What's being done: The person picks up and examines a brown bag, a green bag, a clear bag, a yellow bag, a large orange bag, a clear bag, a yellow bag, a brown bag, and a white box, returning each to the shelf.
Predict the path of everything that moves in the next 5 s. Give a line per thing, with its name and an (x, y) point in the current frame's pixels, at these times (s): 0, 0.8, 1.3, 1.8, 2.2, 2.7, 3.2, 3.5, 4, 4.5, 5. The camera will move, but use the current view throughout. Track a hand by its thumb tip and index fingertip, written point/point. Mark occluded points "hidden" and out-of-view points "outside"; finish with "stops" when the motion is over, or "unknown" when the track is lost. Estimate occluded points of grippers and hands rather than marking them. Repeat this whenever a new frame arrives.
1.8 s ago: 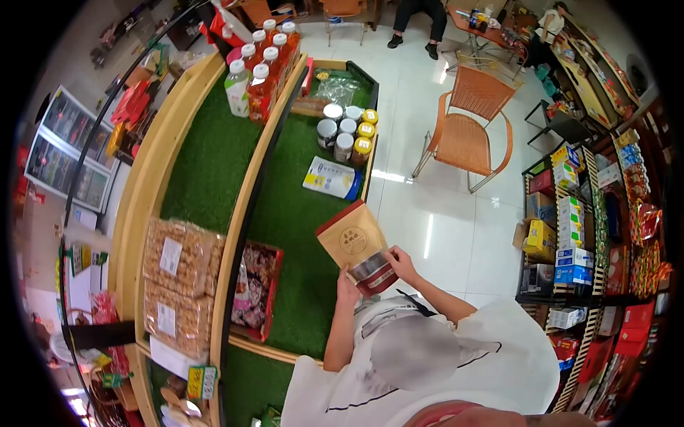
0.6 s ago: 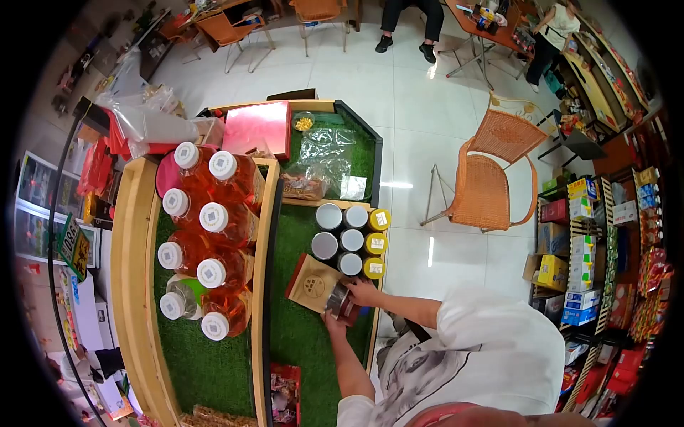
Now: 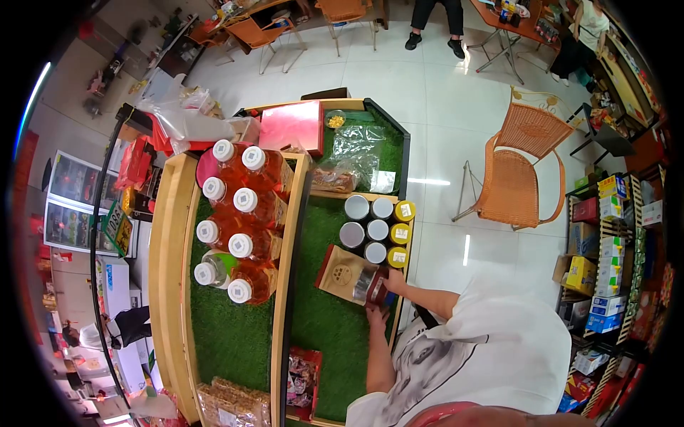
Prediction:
small green snack bag: hidden outside outside outside outside outside outside outside outside outside (441, 415)
left hand: (375, 303)/(372, 301) (387, 342)/(385, 339) outside/(414, 426) outside/(431, 423) outside outside outside outside outside outside (431, 426)/(429, 416)
right hand: (381, 278)/(385, 267) (458, 295)/(463, 294) (390, 380)/(387, 375) (368, 397)/(359, 389) (366, 404)/(364, 391) (356, 400)/(359, 392) outside outside outside outside (443, 425)/(440, 420)

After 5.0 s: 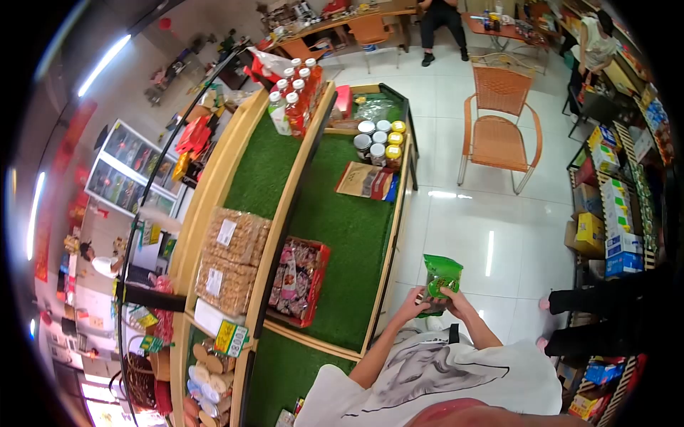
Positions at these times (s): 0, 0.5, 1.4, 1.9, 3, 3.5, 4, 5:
small green snack bag: (439, 283) (373, 273) (351, 225) (365, 223) stops
left hand: (430, 304)/(426, 288) (380, 286)/(376, 276) (358, 231)/(352, 229) (384, 238)/(374, 239) (380, 327)/(377, 326) (409, 375)/(410, 372) (402, 399)/(403, 398) outside
right hand: (442, 289)/(438, 287) (373, 277)/(374, 271) (355, 220)/(353, 213) (384, 221)/(379, 212) (392, 248)/(388, 242) (366, 313)/(368, 309) (366, 320)/(365, 316) (307, 426)/(313, 424)

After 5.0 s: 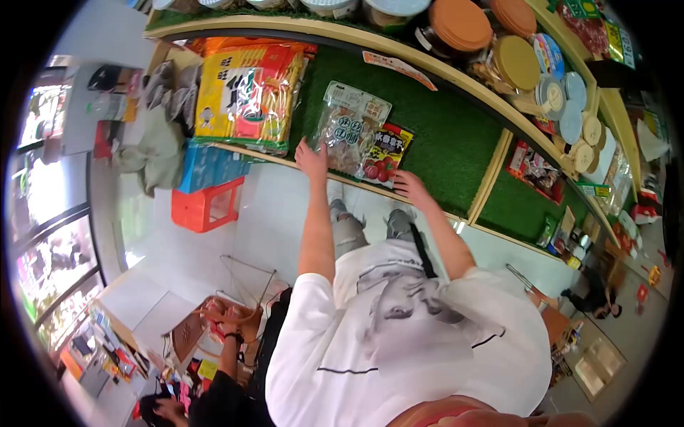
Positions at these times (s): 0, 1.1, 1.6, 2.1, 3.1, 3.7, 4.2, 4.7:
clear snack bag with green circles: (349, 129) (451, 268) (472, 304) (513, 290) (558, 229) stops
left hand: (324, 144)/(307, 135) (439, 268)/(446, 255) (472, 305)/(474, 293) (517, 289)/(517, 281) (560, 237)/(558, 228) (530, 248)/(527, 241) (472, 264)/(469, 257) (424, 307)/(421, 304)
right hand: (402, 171)/(395, 173) (450, 300)/(452, 296) (463, 325)/(465, 323) (503, 309)/(502, 308) (561, 251)/(565, 248) (528, 262)/(525, 261) (521, 251)/(519, 250) (476, 249)/(473, 246)

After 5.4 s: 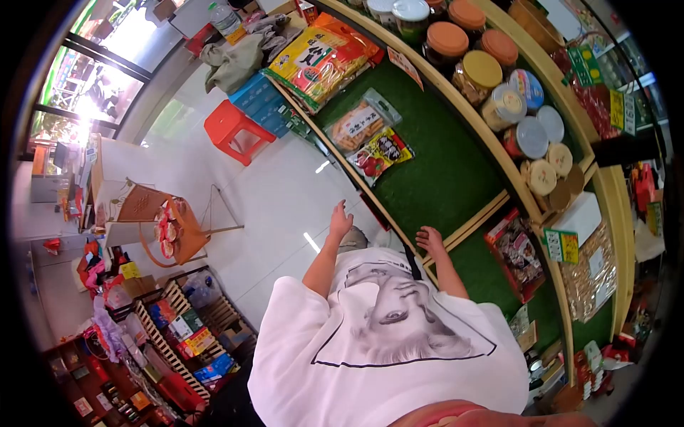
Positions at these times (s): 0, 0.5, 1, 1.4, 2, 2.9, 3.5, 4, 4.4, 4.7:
small yellow and red snack bag: (381, 156) (384, 153) (392, 177) (414, 268) (434, 343) (500, 310) stops
left hand: (350, 215)/(344, 200) (363, 152)/(358, 138) (377, 169)/(371, 168) (410, 264)/(412, 262) (441, 346)/(441, 342) (494, 319)/(494, 308) (471, 311)/(476, 301) (343, 285)/(342, 279) (315, 284)/(313, 281) (322, 245)/(319, 240)
right hand: (425, 227)/(421, 228) (379, 159)/(382, 162) (385, 178)/(386, 179) (411, 284)/(415, 279) (430, 354)/(433, 352) (500, 327)/(505, 326) (474, 319)/(479, 314) (445, 295)/(444, 295) (405, 251)/(407, 248) (395, 220)/(397, 219)

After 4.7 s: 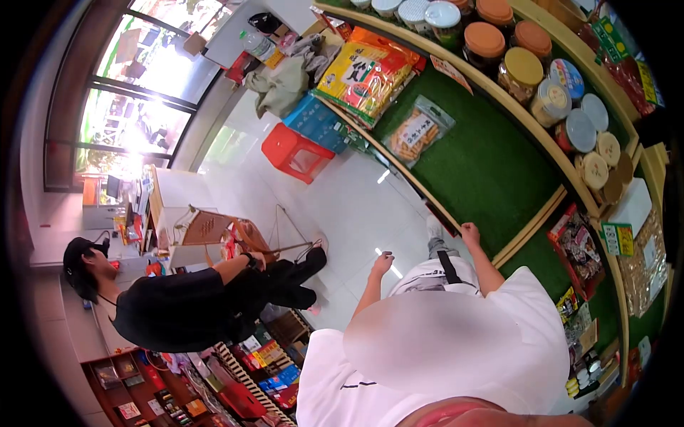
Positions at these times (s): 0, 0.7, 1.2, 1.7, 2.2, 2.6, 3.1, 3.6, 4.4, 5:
clear bag of orange snacks with white label: (418, 131) (418, 131) (425, 132) (458, 234) (455, 333) (486, 339) (541, 326) (567, 316) (570, 324) (567, 323)
left hand: (393, 257)/(390, 252) (393, 131)/(385, 120) (409, 142)/(408, 132) (436, 240)/(449, 224) (443, 338)/(459, 330) (482, 341)/(493, 331) (532, 332)/(541, 313) (559, 329)/(563, 313) (511, 306)/(511, 295) (409, 335)/(407, 333)
right hand: (461, 226)/(463, 226) (423, 150)/(425, 154) (415, 141)/(416, 148) (444, 254)/(440, 252) (436, 341)/(435, 343) (473, 347)/(469, 349) (530, 345)/(531, 349) (560, 340)/(565, 342) (551, 339)/(563, 339) (492, 303)/(496, 298)

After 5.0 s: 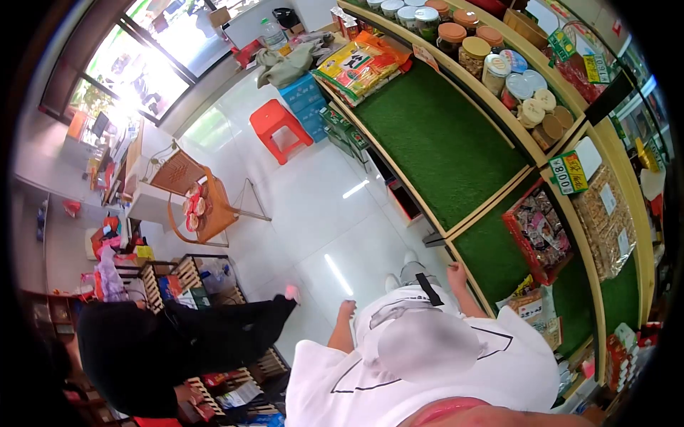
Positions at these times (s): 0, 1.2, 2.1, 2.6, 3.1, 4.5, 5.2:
large orange and yellow rice cracker bag: (361, 66) (361, 66) (356, 60) (372, 115) (366, 250) (425, 374) outside
left hand: (357, 301)/(354, 301) (330, 92)/(329, 89) (330, 58)/(330, 62) (344, 97)/(346, 97) (372, 204)/(379, 202) (446, 343)/(451, 338) (458, 411)/(463, 405)
right hand: (448, 270)/(452, 266) (412, 137)/(410, 141) (366, 65)/(370, 70) (356, 144)/(357, 149) (323, 258)/(321, 258) (386, 377)/(383, 373) outside/(403, 426)

